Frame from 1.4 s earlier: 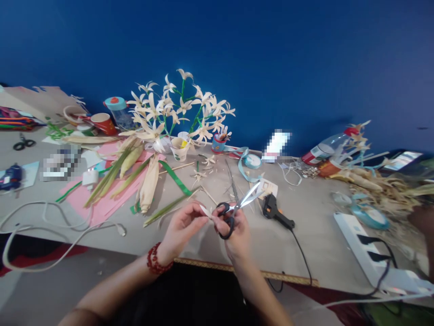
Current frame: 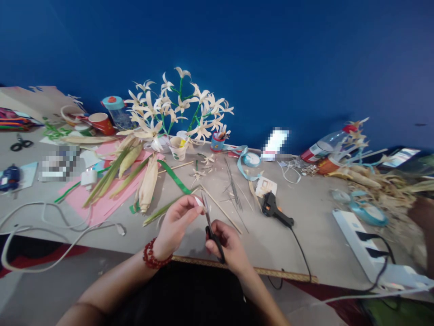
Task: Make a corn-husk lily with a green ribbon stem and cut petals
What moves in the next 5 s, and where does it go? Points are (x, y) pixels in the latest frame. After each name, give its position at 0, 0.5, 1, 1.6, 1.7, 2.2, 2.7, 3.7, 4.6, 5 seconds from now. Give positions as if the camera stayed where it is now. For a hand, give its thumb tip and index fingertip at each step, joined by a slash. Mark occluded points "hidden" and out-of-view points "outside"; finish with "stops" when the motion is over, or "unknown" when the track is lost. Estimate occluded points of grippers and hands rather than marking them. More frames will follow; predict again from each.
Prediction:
black-handled scissors: (210, 230) (210, 229) (209, 228) (210, 230) (210, 230) (210, 230) (210, 230) (219, 225) (211, 225) (205, 226)
small corn-husk petal: (199, 202) (199, 201) (198, 201) (198, 202) (198, 202) (199, 205) (199, 204) (200, 206) (205, 215) (207, 224)
left hand: (201, 208)/(200, 211) (200, 206)/(199, 210) (199, 206)/(198, 209) (200, 207)/(196, 211) (200, 206)/(197, 211) (200, 208)/(197, 212) (200, 208)/(196, 213) (201, 209)/(198, 214) (205, 217)/(202, 218) (208, 226)/(205, 220)
right hand: (206, 243)/(213, 241) (205, 243)/(214, 241) (204, 242)/(215, 240) (204, 243)/(217, 241) (205, 243)/(217, 241) (205, 247)/(217, 241) (204, 247)/(217, 241) (210, 235)/(223, 237) (215, 234)/(217, 232) (215, 228)/(209, 225)

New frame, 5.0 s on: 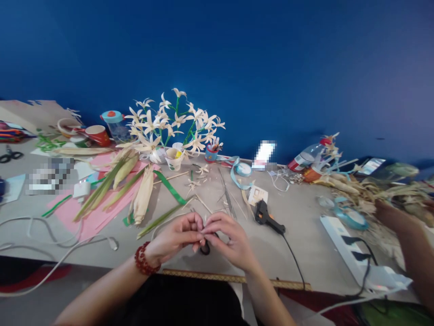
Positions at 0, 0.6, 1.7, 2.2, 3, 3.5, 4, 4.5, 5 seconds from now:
small corn-husk petal: (202, 232) (204, 224) (207, 227) (211, 228) (204, 228) (208, 227) (204, 230) (196, 236) (201, 236)
left hand: (204, 234)/(200, 228) (201, 226)/(201, 225) (188, 217)/(192, 218) (189, 218)/(193, 220) (197, 225)/(202, 225) (194, 225)/(198, 225) (194, 228)/(198, 226) (192, 234)/(197, 238) (186, 235)/(189, 243)
right hand: (210, 236)/(204, 233) (208, 224)/(207, 228) (209, 228)/(209, 233) (212, 227)/(213, 232) (211, 227)/(210, 232) (214, 227)/(214, 232) (212, 232)/(211, 236) (201, 235)/(200, 239) (204, 236)/(201, 234)

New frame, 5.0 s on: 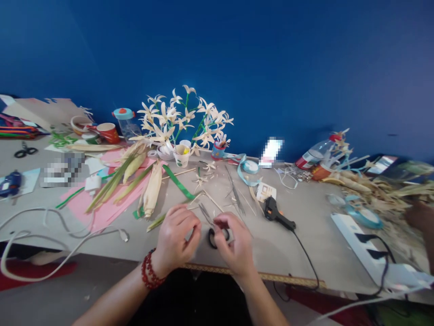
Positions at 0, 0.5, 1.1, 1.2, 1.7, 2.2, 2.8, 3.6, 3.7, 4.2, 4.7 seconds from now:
small corn-husk petal: (214, 226) (223, 224) (214, 226) (206, 228) (205, 228) (205, 224) (212, 224) (208, 229) (209, 231) (208, 237) (211, 239)
left hand: (199, 225)/(202, 232) (199, 227)/(201, 233) (199, 227)/(201, 233) (201, 228)/(204, 234) (200, 229)/(203, 234) (198, 222)/(198, 231) (207, 227)/(207, 230) (205, 233)/(206, 230) (204, 236)/(207, 229) (202, 233)/(205, 237) (203, 240)/(206, 244)
right hand: (216, 227)/(213, 224) (223, 223)/(222, 226) (219, 228)/(217, 228) (213, 230)/(212, 231) (222, 230)/(220, 231) (225, 228)/(222, 227) (213, 223)/(216, 228) (216, 232)/(211, 230) (216, 231)/(212, 230) (215, 232)/(212, 233) (214, 241)/(211, 237)

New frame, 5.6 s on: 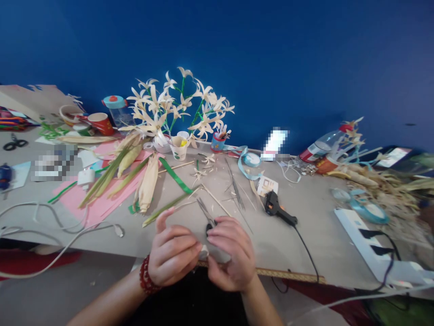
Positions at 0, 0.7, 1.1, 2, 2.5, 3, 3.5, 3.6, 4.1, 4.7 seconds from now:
small corn-husk petal: (204, 251) (201, 238) (202, 228) hidden hidden hidden hidden hidden hidden hidden
long pale corn-husk strip: (179, 208) (179, 208) (179, 208) (179, 208) (179, 208) (176, 206) (195, 224) (198, 227) (198, 215) (186, 199)
left hand: (197, 246)/(199, 252) (193, 237)/(193, 243) (194, 229)/(198, 232) (185, 214)/(190, 213) (162, 206)/(164, 210) (151, 217)/(155, 216) (181, 223)/(183, 213) (184, 228)/(188, 220) (190, 222)/(192, 223) (188, 214)/(188, 211)
right hand: (215, 251)/(211, 243) (238, 238)/(236, 234) (211, 232)/(206, 231) (222, 179)/(219, 180) (200, 191)/(198, 188) (201, 206)/(200, 206) (218, 218)/(221, 221) (219, 218)/(222, 221) (223, 216)/(223, 220) (224, 237)/(225, 235)

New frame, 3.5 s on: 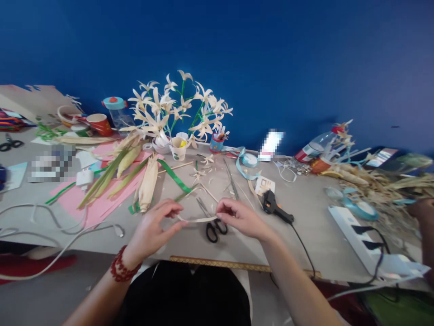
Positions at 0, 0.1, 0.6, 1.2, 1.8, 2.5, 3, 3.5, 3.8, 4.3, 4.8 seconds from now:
black-handled scissors: (210, 220) (210, 220) (210, 220) (213, 222) (208, 238) (207, 240) (208, 238) (210, 234) (210, 237) stops
long pale corn-husk strip: (197, 220) (199, 223) (199, 212) (187, 198) (186, 201) (186, 200) (186, 198) (193, 198) (193, 196) (198, 197) (199, 196)
left hand: (182, 221)/(184, 212) (185, 226)/(189, 219) (191, 220)/(193, 222) (188, 212)/(189, 210) (194, 209)/(193, 207) (197, 211)/(196, 209) (197, 210)/(196, 208) (202, 216)/(202, 213) (198, 213)/(196, 222) (200, 216)/(193, 226) (200, 216)/(193, 225)
right hand: (217, 216)/(220, 219) (219, 216)/(222, 219) (223, 214)/(222, 219) (223, 236)/(225, 234) (216, 265)/(209, 251) (210, 261)/(210, 250) (208, 253)/(212, 251) (213, 247)/(214, 244) (212, 253)/(216, 251) (208, 254)/(217, 250) (205, 253)/(217, 250)

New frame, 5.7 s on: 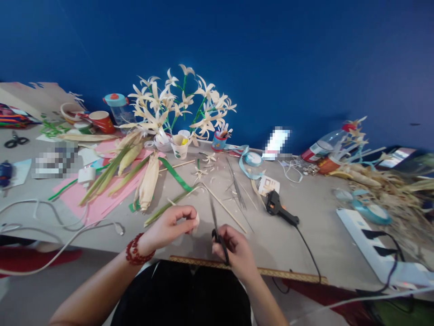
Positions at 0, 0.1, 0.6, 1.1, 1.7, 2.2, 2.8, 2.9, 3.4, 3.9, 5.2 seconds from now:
black-handled scissors: (217, 232) (221, 219) (212, 217) (223, 210) (214, 212) (216, 206) (199, 211) (199, 212) (207, 219) (228, 245) (212, 227)
long pale corn-husk strip: (184, 212) (182, 215) (173, 211) (187, 218) (183, 219) (182, 210) (174, 212) (174, 212) (178, 222) (196, 249) (196, 218)
left hand: (199, 221)/(193, 229) (200, 226)/(195, 233) (200, 235)/(198, 239) (202, 223)/(199, 227) (200, 226)/(195, 230) (194, 219)/(192, 219) (187, 221)/(182, 224) (186, 221)/(181, 225) (193, 234)/(188, 236) (214, 263)/(207, 262) (204, 224)/(200, 223)
right hand: (209, 245)/(219, 243) (208, 239)/(217, 232) (203, 232)/(212, 223) (208, 224)/(219, 219) (200, 230)/(210, 221) (198, 222)/(207, 217) (185, 226)/(195, 221) (184, 228)/(195, 221) (190, 238)/(201, 230) (210, 267)/(222, 256) (206, 236)/(213, 232)

